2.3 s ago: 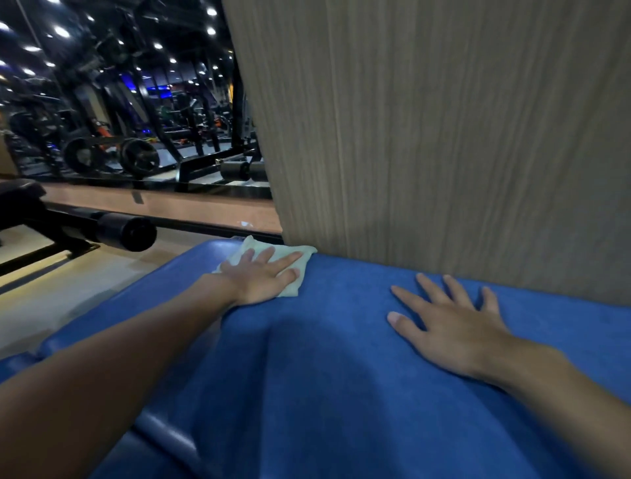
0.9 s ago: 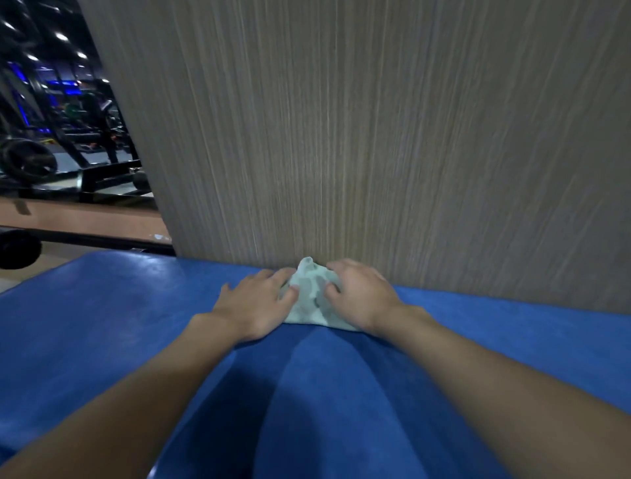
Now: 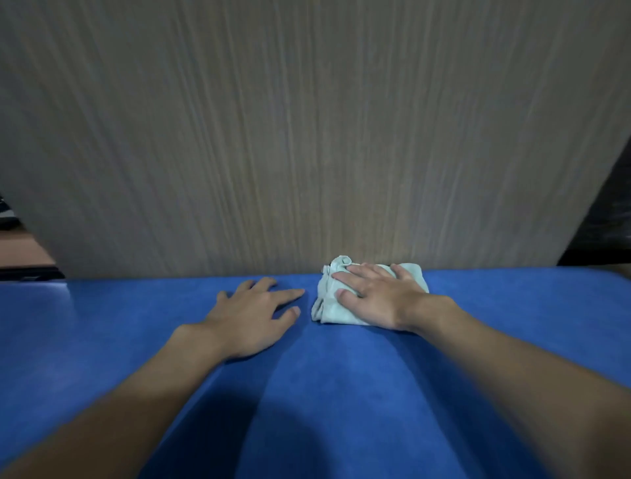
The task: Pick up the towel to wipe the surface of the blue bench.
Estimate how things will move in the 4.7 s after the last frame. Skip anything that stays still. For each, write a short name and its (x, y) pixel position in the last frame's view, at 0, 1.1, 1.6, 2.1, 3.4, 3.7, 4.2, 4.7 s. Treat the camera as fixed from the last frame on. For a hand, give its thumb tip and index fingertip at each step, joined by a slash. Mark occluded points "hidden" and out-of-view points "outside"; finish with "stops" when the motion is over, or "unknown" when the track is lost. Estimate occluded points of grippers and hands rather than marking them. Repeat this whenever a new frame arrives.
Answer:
light green towel: (367, 292) (613, 297) (544, 321) (547, 330) (259, 325) (199, 324) (85, 332) outside
left hand: (296, 304)/(303, 286) (521, 344)/(490, 304) (468, 322)/(461, 301) (617, 337)/(591, 302) (292, 328)/(297, 294) (224, 328)/(241, 293) (105, 331)/(132, 298) outside
right hand: (338, 288)/(331, 271) (602, 291)/(592, 273) (502, 311)/(491, 287) outside/(609, 297) (360, 314)/(363, 292) (266, 320)/(279, 291) (129, 323)/(157, 311) (37, 357)/(97, 319)

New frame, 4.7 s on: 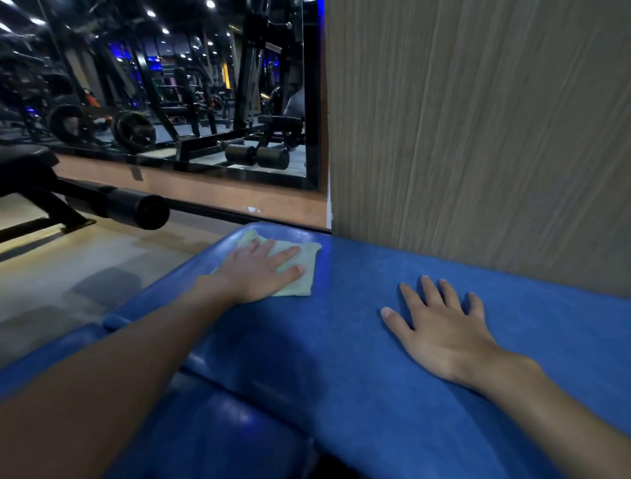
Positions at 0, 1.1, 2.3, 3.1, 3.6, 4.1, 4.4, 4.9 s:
light green towel: (276, 265) (292, 313) (560, 406) outside outside outside hidden hidden
left hand: (300, 267)/(296, 246) (327, 315)/(321, 284) outside/(604, 370) (549, 383)/(535, 354) outside outside outside outside
right hand: (387, 308)/(401, 283) (490, 358)/(475, 317) outside (618, 432)/(568, 367) outside outside unknown

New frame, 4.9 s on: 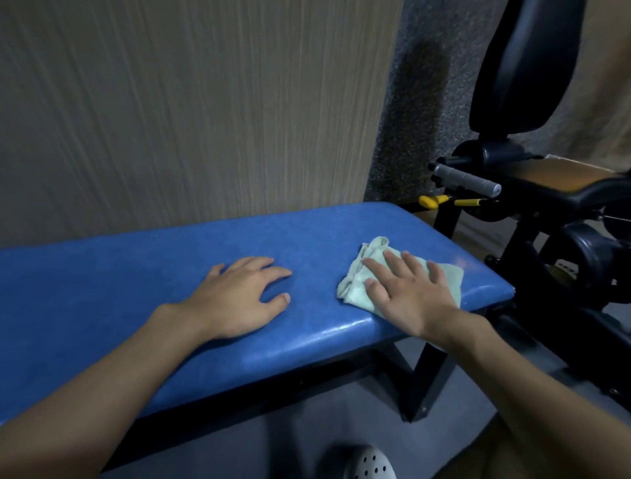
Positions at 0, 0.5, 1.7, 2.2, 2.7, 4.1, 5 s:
light green towel: (399, 281) (310, 300) outside outside outside outside (88, 383)
left hand: (292, 292)/(291, 267) (186, 324)/(201, 292) outside outside outside outside outside
right hand: (370, 278)/(365, 254) (276, 304)/(275, 273) outside outside outside outside (61, 467)/(42, 380)

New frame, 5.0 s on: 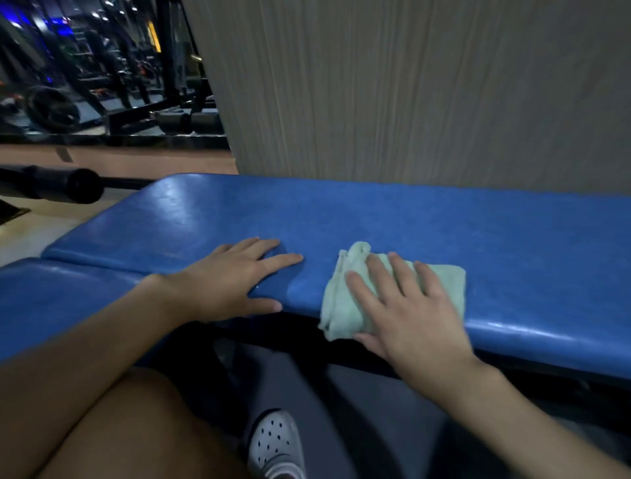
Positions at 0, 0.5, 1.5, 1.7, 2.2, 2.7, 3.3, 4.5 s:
light green towel: (389, 294) (454, 308) outside outside outside outside outside outside
left hand: (280, 307)/(299, 251) (356, 324)/(357, 262) (560, 354)/(553, 271) (619, 362)/(604, 276) outside outside outside outside
right hand: (365, 345)/(363, 279) (404, 340)/(428, 286) outside outside outside outside outside outside

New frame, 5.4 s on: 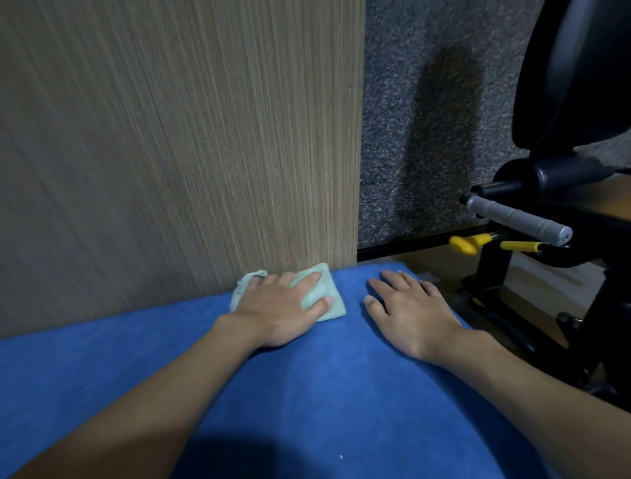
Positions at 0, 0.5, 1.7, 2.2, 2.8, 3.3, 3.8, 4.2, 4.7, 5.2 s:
light green towel: (293, 294) (262, 300) (131, 329) (47, 345) outside outside outside outside outside outside
left hand: (328, 299)/(318, 272) (298, 298)/(291, 274) (165, 328)/(178, 298) (85, 340)/(103, 309) outside/(23, 326) outside outside outside outside outside
right hand: (367, 296)/(368, 283) (320, 296)/(320, 287) (179, 336)/(189, 312) (103, 355)/(118, 330) outside/(28, 351) outside/(13, 355) outside outside outside outside

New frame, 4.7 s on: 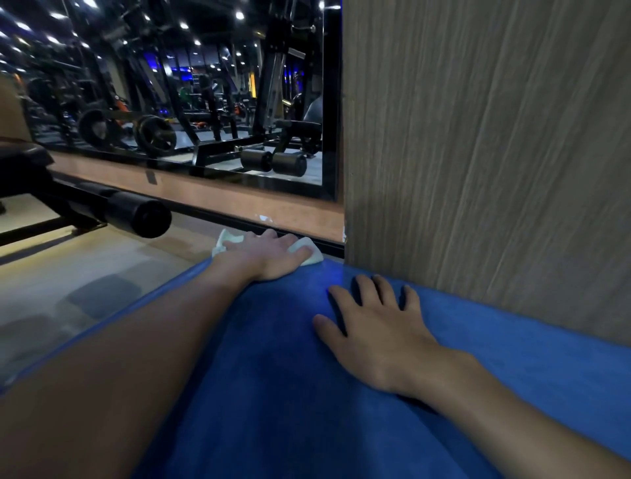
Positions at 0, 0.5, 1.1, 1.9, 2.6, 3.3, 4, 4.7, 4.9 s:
light green towel: (268, 249) (205, 276) outside outside outside outside outside outside hidden
left hand: (311, 244)/(297, 242) (230, 270)/(216, 247) (71, 435)/(109, 361) outside unknown
right hand: (318, 314)/(330, 291) (319, 312)/(330, 295) (106, 457)/(160, 394) outside outside outside outside unknown

